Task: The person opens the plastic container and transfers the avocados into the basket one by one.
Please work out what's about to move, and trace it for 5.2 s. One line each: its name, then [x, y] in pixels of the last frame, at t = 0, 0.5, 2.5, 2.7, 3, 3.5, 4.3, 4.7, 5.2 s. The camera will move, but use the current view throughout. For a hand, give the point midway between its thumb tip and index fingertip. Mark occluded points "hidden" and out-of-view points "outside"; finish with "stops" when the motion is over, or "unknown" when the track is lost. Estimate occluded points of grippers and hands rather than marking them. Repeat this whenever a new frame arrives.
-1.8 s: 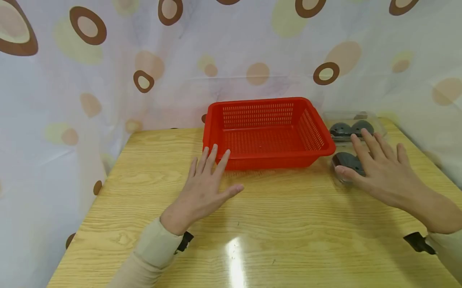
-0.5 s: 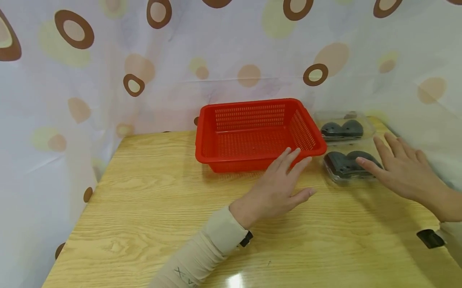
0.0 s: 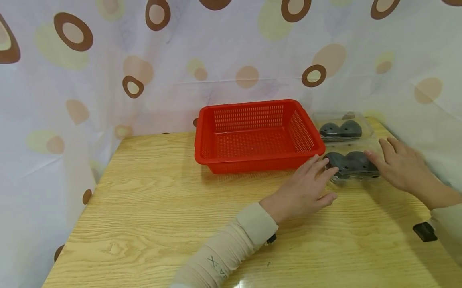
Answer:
clear plastic clamshell container: [350, 166] [350, 165] [347, 177] [344, 180] [341, 184] [328, 188] [305, 193] [290, 194] [273, 195]
dark green avocado: [361, 163] [360, 164] [358, 178] [355, 181] [351, 184] [339, 187] [316, 191] [301, 192] [284, 193]
dark green avocado: [336, 164] [335, 162] [335, 177] [333, 180] [328, 185] [316, 189] [292, 195] [277, 197] [260, 199]
left hand: [337, 180] [354, 175] [348, 188] [346, 190] [341, 196] [328, 201] [301, 205] [285, 206] [265, 204]
right hand: [374, 145] [364, 144] [366, 161] unknown

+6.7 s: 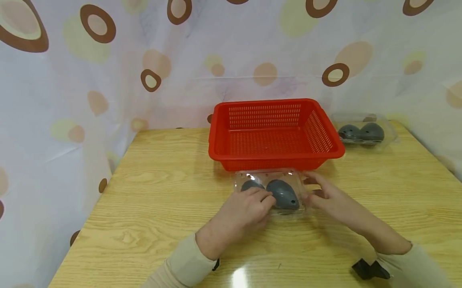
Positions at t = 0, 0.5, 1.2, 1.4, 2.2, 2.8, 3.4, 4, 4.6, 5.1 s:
dark green avocado: [282, 194] [279, 198] [279, 198] [279, 198] [279, 198] [279, 198] [279, 198] [279, 198] [279, 198] [268, 200]
dark green avocado: [253, 191] [247, 206] stops
left hand: [274, 202] [273, 200] [271, 196] [271, 196] [257, 164] [245, 167] [258, 197] [254, 204] stops
right hand: [303, 181] [306, 191] [304, 189] [303, 189] [303, 192] [302, 206] [304, 214] [301, 208] [293, 195] [272, 204]

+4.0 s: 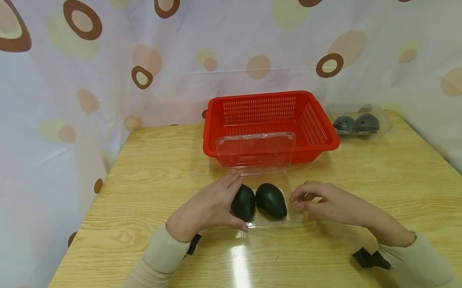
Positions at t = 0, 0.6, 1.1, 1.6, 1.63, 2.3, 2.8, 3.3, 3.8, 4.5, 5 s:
dark green avocado: [271, 201] [271, 201] [261, 200] [259, 199] [258, 199] [259, 201] [259, 203] [266, 194] [276, 192] [295, 176] [299, 161]
right hand: [297, 202] [289, 189] [268, 199] [265, 194] [265, 194] [266, 197] [266, 195] [273, 189] [283, 185] [300, 168] [303, 155]

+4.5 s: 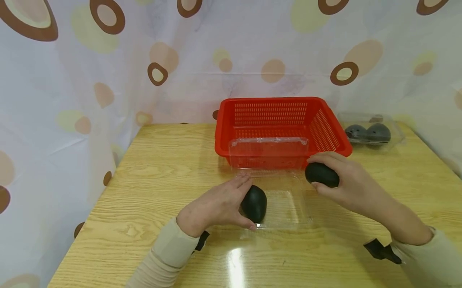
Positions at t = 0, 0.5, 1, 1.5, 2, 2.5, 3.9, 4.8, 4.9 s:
dark green avocado: [322, 175] [325, 162] [325, 145] [317, 137] [308, 136] [302, 138] [304, 145] [308, 149] [308, 149]
right hand: [312, 173] [315, 160] [316, 144] [309, 138] [300, 136] [297, 138] [298, 136] [320, 136] [320, 139]

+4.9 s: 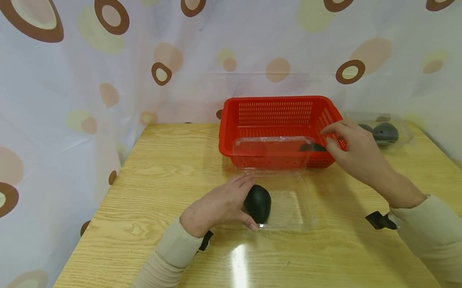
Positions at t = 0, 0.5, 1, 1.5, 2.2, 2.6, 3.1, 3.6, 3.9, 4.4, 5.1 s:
dark green avocado: [258, 203] [258, 203] [258, 203] [258, 203] [258, 203] [258, 204] [261, 205] [266, 202] [269, 201] stops
right hand: [326, 139] [319, 151] [310, 160] [293, 174] [273, 191] [266, 204] [263, 208] [264, 206] stops

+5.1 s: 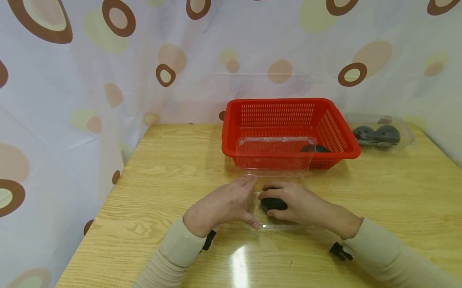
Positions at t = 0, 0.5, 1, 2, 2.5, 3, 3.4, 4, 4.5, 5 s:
dark green avocado: [274, 202] [280, 200] [288, 195] [306, 191] [320, 187] [333, 178] [343, 166] [344, 148] [330, 137] [317, 134]
right hand: [267, 204] [272, 202] [279, 197] [295, 191] [307, 186] [319, 179] [327, 166] [328, 147] [321, 133] [313, 130]

